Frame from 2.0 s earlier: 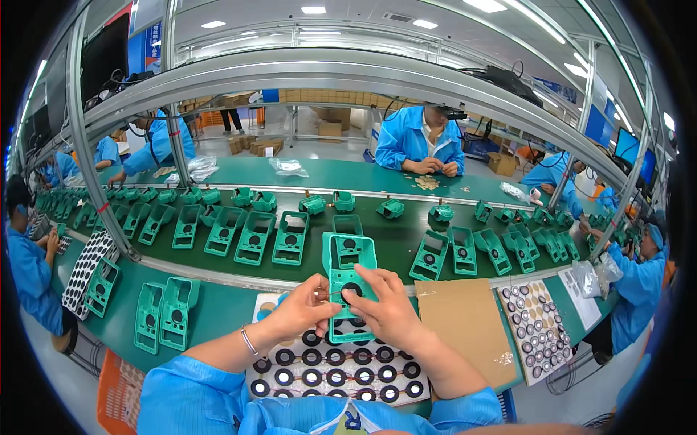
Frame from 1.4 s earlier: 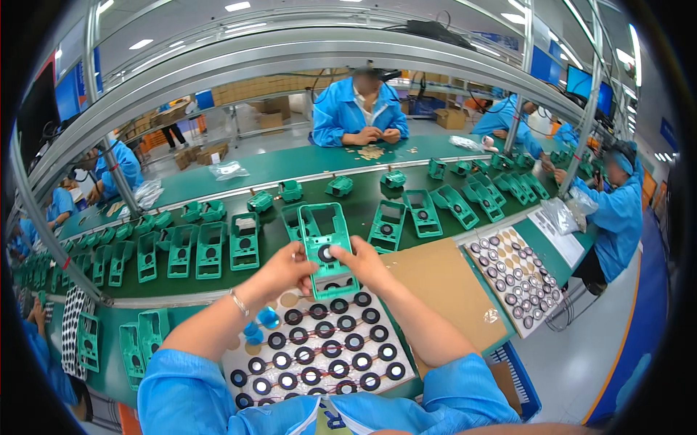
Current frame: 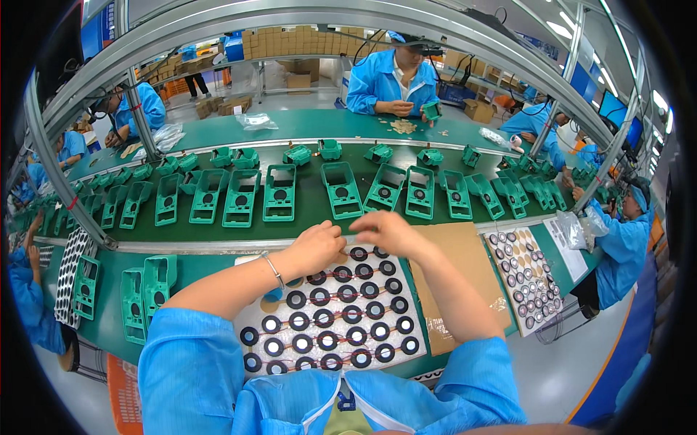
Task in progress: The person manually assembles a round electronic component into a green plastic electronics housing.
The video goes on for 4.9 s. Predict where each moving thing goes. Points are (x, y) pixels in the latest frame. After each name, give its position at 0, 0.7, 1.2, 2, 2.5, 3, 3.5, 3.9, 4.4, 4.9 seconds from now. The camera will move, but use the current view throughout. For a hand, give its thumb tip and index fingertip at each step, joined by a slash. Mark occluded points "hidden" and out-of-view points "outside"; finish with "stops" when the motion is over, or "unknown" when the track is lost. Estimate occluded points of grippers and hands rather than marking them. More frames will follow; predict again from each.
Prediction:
green plastic housing: (342, 190) (342, 190) (342, 190) (342, 190) (364, 188) (382, 209) (373, 221) (372, 220) (388, 210) (362, 183)
round black wired speaker: (358, 253) (361, 244) (356, 252) (387, 216) (415, 190) (369, 220) (365, 233) (366, 232) (380, 227) (360, 185)
left hand: (338, 254)/(339, 250) (332, 212)/(326, 213) (344, 251)/(343, 254) (281, 236)/(280, 237) (351, 196)/(346, 199) (345, 230)/(341, 228) (344, 245)/(336, 238) (346, 243)/(336, 236) (354, 246)/(347, 231) (345, 189)/(342, 190)
right hand: (359, 240)/(355, 228) (358, 255)/(355, 236) (354, 265)/(353, 242) (390, 226)/(382, 202) (407, 205)/(412, 185) (370, 237)/(370, 218) (364, 252)/(359, 232) (365, 251)/(359, 230) (370, 228)/(365, 222) (377, 251)/(371, 245)

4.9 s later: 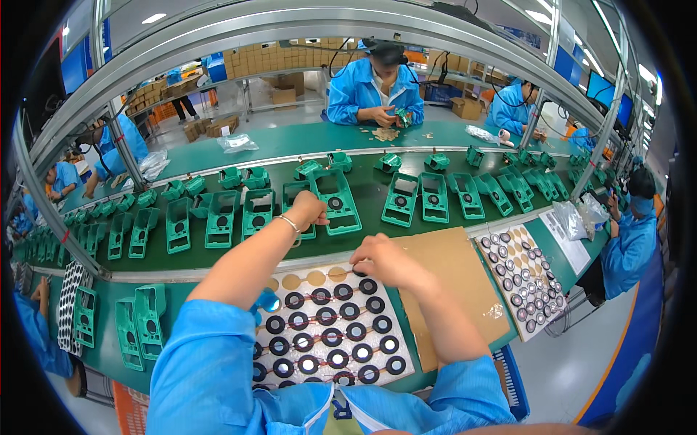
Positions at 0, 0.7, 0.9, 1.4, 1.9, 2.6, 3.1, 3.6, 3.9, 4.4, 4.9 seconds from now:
green plastic housing: (335, 201) (352, 215) stops
green plastic housing: (296, 200) (296, 200) (296, 200) (296, 200) (296, 200) (296, 200) (296, 200) (296, 200) (296, 200) (338, 206) (338, 213)
round black wired speaker: (335, 203) (352, 222) stops
round black wired speaker: (360, 270) (346, 263) (342, 259) (342, 262) (334, 267) (329, 272) (327, 270) (336, 260) (344, 248) (389, 209) (364, 223)
left hand: (327, 206)/(324, 208) (335, 261)/(343, 260) (330, 253)/(345, 250) (325, 261)/(331, 262) (325, 268)/(327, 268) (326, 269)/(323, 272) (318, 271)/(314, 274) (255, 287)/(254, 287) (253, 247)/(249, 249) (331, 219)/(327, 222) (327, 229)/(324, 229)
right hand: (360, 269)/(354, 262) (346, 251)/(348, 250) (343, 265)/(337, 250) (342, 276)/(338, 248) (336, 280)/(332, 258) (334, 279)/(326, 256) (339, 274)/(327, 256) (350, 256)/(333, 241) (362, 247)/(339, 230) (398, 215)/(391, 200) (368, 235)/(368, 218)

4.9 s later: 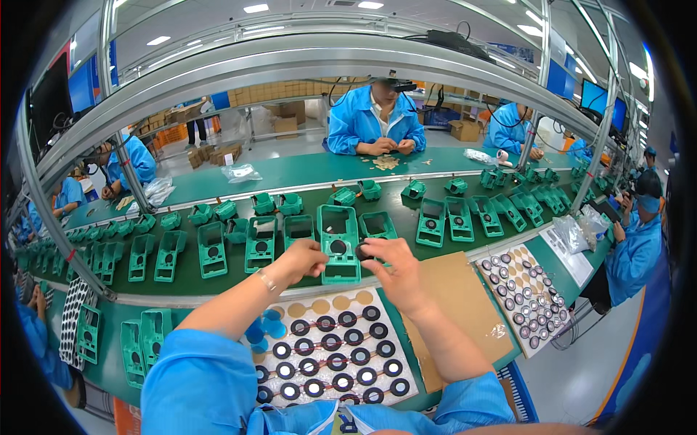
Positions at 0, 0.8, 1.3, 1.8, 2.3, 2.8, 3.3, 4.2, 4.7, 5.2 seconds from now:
green plastic housing: (339, 244) (309, 289) (316, 280) (343, 246) (338, 260) stops
round black wired speaker: (364, 252) (312, 299) (321, 299) (345, 247) (339, 263) stops
round black wired speaker: (326, 323) (326, 323) (326, 323) (326, 323) (326, 323) (322, 322) (324, 321) (326, 303) (320, 315) (312, 310)
left hand: (328, 258)/(326, 258) (319, 306)/(315, 292) (324, 309)/(317, 291) (299, 284)/(297, 267) (308, 327)/(307, 319) (290, 328)/(290, 322) (308, 321)/(307, 315) (295, 293)/(302, 302) (308, 312)/(309, 319) (303, 306)/(306, 312)
right hand: (368, 263)/(368, 247) (339, 299)/(330, 285) (341, 284)/(342, 268) (347, 241)/(350, 243) (340, 309)/(339, 302) (322, 320)/(320, 309) (326, 330)/(318, 312) (320, 316)/(313, 278) (318, 330)/(305, 293) (318, 320)/(307, 296)

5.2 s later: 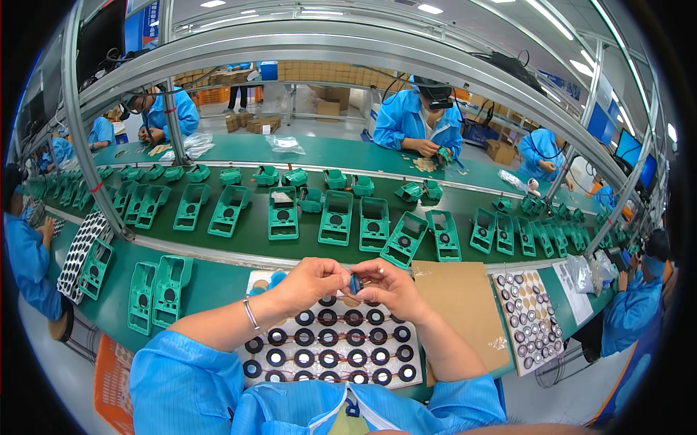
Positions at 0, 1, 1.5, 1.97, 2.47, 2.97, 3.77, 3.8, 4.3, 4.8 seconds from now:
green plastic housing: (405, 239) (405, 239) (405, 239) (405, 239) (405, 239) (405, 239) (434, 233) (433, 232) (452, 227) (452, 227)
green plastic housing: (374, 224) (374, 224) (374, 224) (374, 224) (374, 224) (390, 211) (392, 219) (393, 218) (396, 224) (376, 250)
green plastic housing: (335, 217) (335, 217) (335, 217) (335, 217) (335, 217) (335, 217) (361, 208) (360, 207) (368, 203) (368, 203)
round black wired speaker: (404, 241) (404, 241) (404, 241) (404, 241) (404, 241) (404, 241) (431, 237) (430, 237) (439, 233) (450, 230)
round black wired speaker: (355, 284) (394, 251) (402, 244) (401, 245) (408, 240) (446, 217) (410, 251) (410, 249) (421, 230) (362, 261)
left hand: (349, 278)/(349, 285) (338, 248)/(332, 243) (387, 269)/(408, 245) (396, 258)/(403, 248) (385, 293)/(385, 285) (398, 233)/(391, 229) (373, 218)/(371, 209) (374, 217)/(371, 209) (382, 224)/(382, 227) (356, 277)/(358, 257)
right hand: (360, 294)/(353, 270) (410, 248)/(387, 236) (412, 249)/(404, 228) (408, 253)/(404, 233) (426, 240)/(411, 222) (460, 223)/(452, 204) (416, 242)/(413, 241) (414, 244)/(410, 243) (420, 234)/(423, 224) (367, 274)/(366, 258)

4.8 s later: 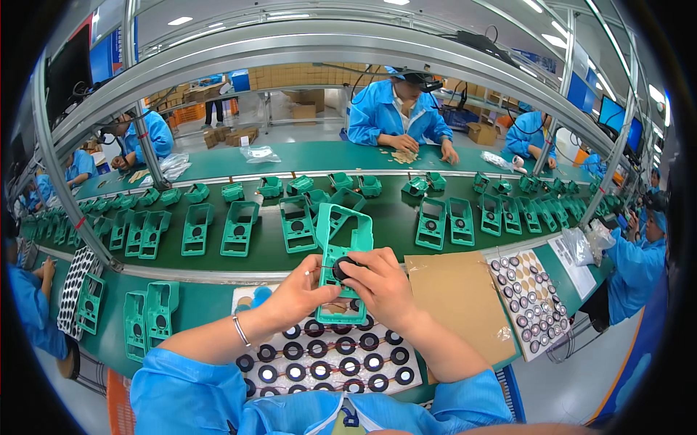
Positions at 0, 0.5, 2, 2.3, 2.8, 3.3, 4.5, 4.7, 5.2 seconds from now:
green plastic housing: (344, 263) (339, 264) (397, 226) (405, 231) stops
green plastic housing: (344, 204) (344, 204) (344, 204) (346, 212) (338, 209) (319, 225) (184, 320) stops
green plastic housing: (297, 224) (297, 224) (305, 224) (308, 226) (296, 227) (220, 231) (158, 316) stops
green plastic housing: (240, 228) (240, 228) (240, 228) (240, 228) (249, 223) (171, 227) (132, 327) stops
round black wired speaker: (344, 269) (342, 272) hidden (405, 234) stops
round blue film: hidden hidden hidden hidden hidden (223, 379) (223, 379) (223, 379) (233, 358)
left hand: (338, 287)/(339, 265) (338, 293)/(337, 264) (312, 224)/(292, 215) (295, 226)/(293, 227) (279, 226)/(275, 223) (195, 220)/(190, 223) (131, 311)/(124, 296) (221, 329)/(222, 315) (225, 362)/(223, 356)
right hand: (350, 281)/(346, 265) (350, 290)/(341, 270) (395, 220)/(406, 213) (351, 215)/(356, 223) (368, 206)/(368, 211) (358, 219)/(357, 227) (248, 284)/(251, 284) (291, 294)/(293, 294) (335, 311)/(332, 307)

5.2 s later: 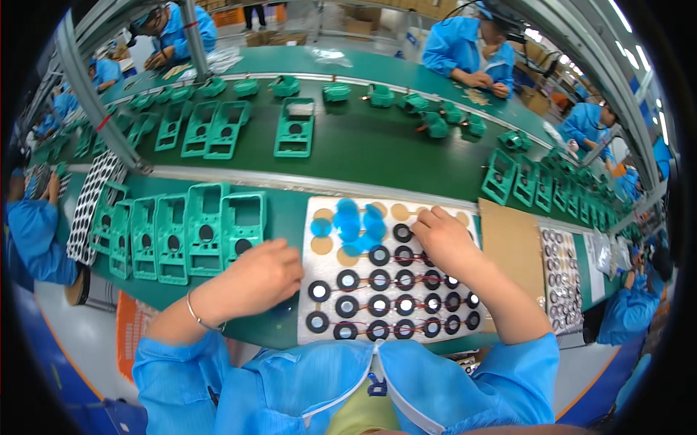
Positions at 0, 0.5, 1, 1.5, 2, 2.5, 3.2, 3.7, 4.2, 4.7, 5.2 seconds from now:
round black wired speaker: (403, 232) (403, 232) (403, 223) (383, 204) (385, 217) (384, 221) (388, 224) (386, 231) (408, 204) (407, 199) (416, 190)
round blue film: (301, 283) (323, 255) (348, 225) hidden hidden hidden hidden hidden hidden hidden hidden
left hand: (295, 289)/(294, 282) (277, 311)/(278, 304) (347, 251)/(352, 242) (383, 215)/(378, 184) (373, 217)/(374, 217) (372, 220)/(372, 222) (381, 224)/(378, 225) (382, 224)/(380, 229) (358, 224)/(354, 221) (338, 214)/(329, 214) (327, 142)/(314, 139)
right hand: (423, 239)/(420, 234) (420, 233)/(419, 228) (415, 236)/(417, 239) (414, 203)/(402, 179) (387, 235)/(392, 199) (389, 239)/(386, 205) (395, 239)/(386, 205) (391, 246)/(382, 211) (412, 221)/(400, 194) (412, 212)/(410, 184) (418, 203)/(421, 175)

